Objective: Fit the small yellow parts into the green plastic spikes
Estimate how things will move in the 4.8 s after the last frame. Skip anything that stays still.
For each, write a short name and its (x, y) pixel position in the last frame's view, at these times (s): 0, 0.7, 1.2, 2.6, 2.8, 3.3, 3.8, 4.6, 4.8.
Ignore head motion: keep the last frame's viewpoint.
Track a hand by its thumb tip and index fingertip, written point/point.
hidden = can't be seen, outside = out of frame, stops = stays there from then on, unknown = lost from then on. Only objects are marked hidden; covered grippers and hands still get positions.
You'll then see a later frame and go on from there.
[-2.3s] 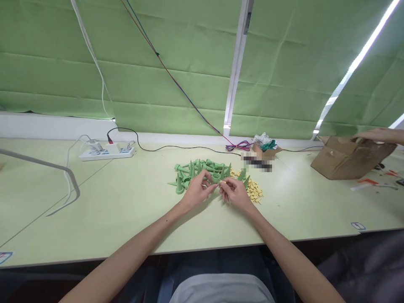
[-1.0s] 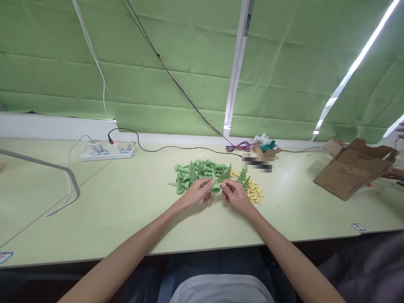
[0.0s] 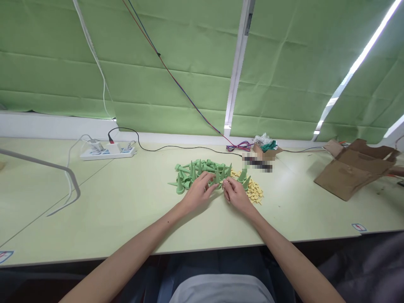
green plastic spike: (218, 178) (218, 185) (219, 188) (216, 185) (216, 185) (216, 187) (216, 182) stops
left hand: (217, 184)/(217, 182) (217, 179)/(214, 196) (220, 186)/(213, 195) (213, 191)/(207, 195) (215, 189)/(213, 195) (218, 180)/(214, 193) (220, 187)/(214, 191) (217, 188)/(219, 187) (216, 186)/(219, 184)

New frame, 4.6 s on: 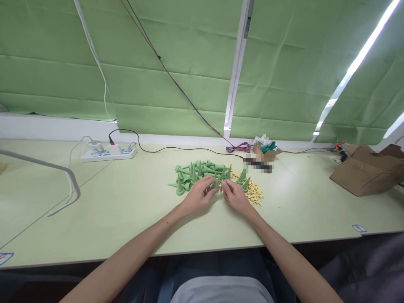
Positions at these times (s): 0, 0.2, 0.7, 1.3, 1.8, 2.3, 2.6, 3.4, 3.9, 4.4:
left hand: (217, 189)/(219, 188) (216, 187)/(219, 185) (216, 182)/(214, 180) (219, 181)/(216, 196) (222, 190)/(215, 193) (220, 190)/(213, 192) (219, 183)/(213, 195) (217, 181)/(218, 199) (221, 189)/(215, 197) (221, 191)/(216, 191)

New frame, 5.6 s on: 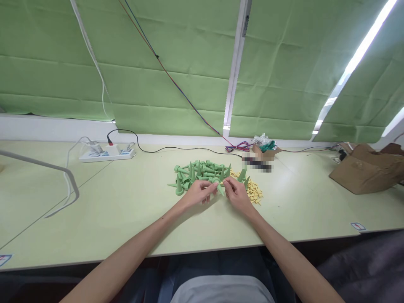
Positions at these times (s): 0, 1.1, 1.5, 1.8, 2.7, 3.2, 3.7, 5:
left hand: (219, 184)/(216, 196) (218, 185)/(212, 193) (216, 180)/(216, 200) (218, 184)/(213, 198) (218, 187)/(216, 181) (214, 177)/(212, 197) (217, 182)/(214, 194) (213, 179)/(211, 188)

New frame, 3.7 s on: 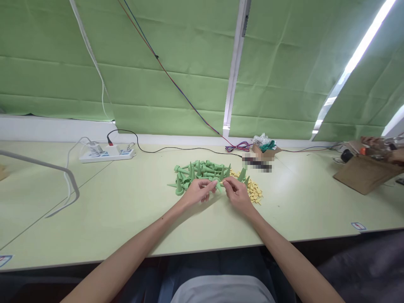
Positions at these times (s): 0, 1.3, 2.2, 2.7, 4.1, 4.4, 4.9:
left hand: (217, 182)/(214, 194) (213, 179)/(211, 188) (216, 180)/(215, 200) (220, 189)/(214, 194) (216, 181)/(216, 198) (219, 186)/(215, 197) (221, 193)/(213, 193)
right hand: (225, 182)/(222, 187) (226, 181)/(227, 190) (224, 183)/(221, 189) (224, 182)/(227, 192) (224, 183)/(226, 192) (224, 182)/(228, 191) (225, 181)/(230, 192)

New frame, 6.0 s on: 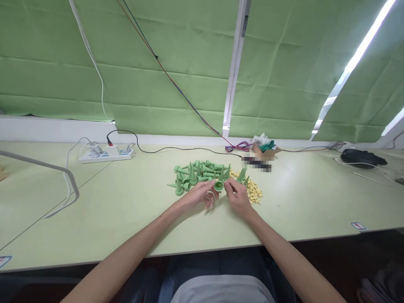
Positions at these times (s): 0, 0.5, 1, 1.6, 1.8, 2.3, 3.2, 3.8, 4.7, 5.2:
left hand: (216, 180)/(219, 193) (217, 184)/(218, 192) (221, 191)/(220, 191) (218, 191)/(220, 189) (218, 189)/(221, 185) (218, 182)/(216, 194) (220, 188)/(213, 194) (220, 188)/(212, 192) (221, 185)/(221, 178) (221, 185)/(222, 179)

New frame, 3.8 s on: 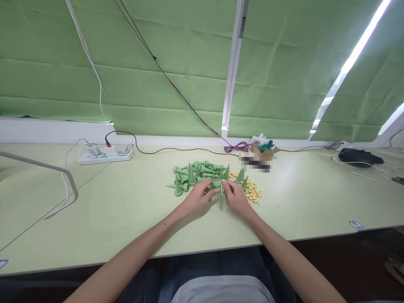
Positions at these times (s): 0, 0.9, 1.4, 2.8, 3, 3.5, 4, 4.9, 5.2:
green plastic spike: (220, 192) (218, 190) (218, 191) (217, 195) (217, 195) (215, 194) (215, 201) stops
small yellow plastic valve: (223, 189) (221, 187) (221, 188) (220, 190) (219, 190) (221, 189) (219, 197) stops
left hand: (219, 189)/(211, 192) (220, 185)/(220, 178) (220, 186)/(221, 179) (222, 190)/(221, 180) (222, 190)/(221, 180) (222, 192)/(219, 183) (221, 197)/(219, 192) (219, 191)/(216, 189) (215, 187)/(212, 190)
right hand: (223, 182)/(227, 193) (222, 182)/(226, 193) (221, 183)/(224, 194) (219, 186)/(223, 197) (219, 186)/(223, 196) (223, 181)/(228, 193) (220, 182)/(227, 194) (229, 182)/(226, 182) (232, 185)/(231, 174)

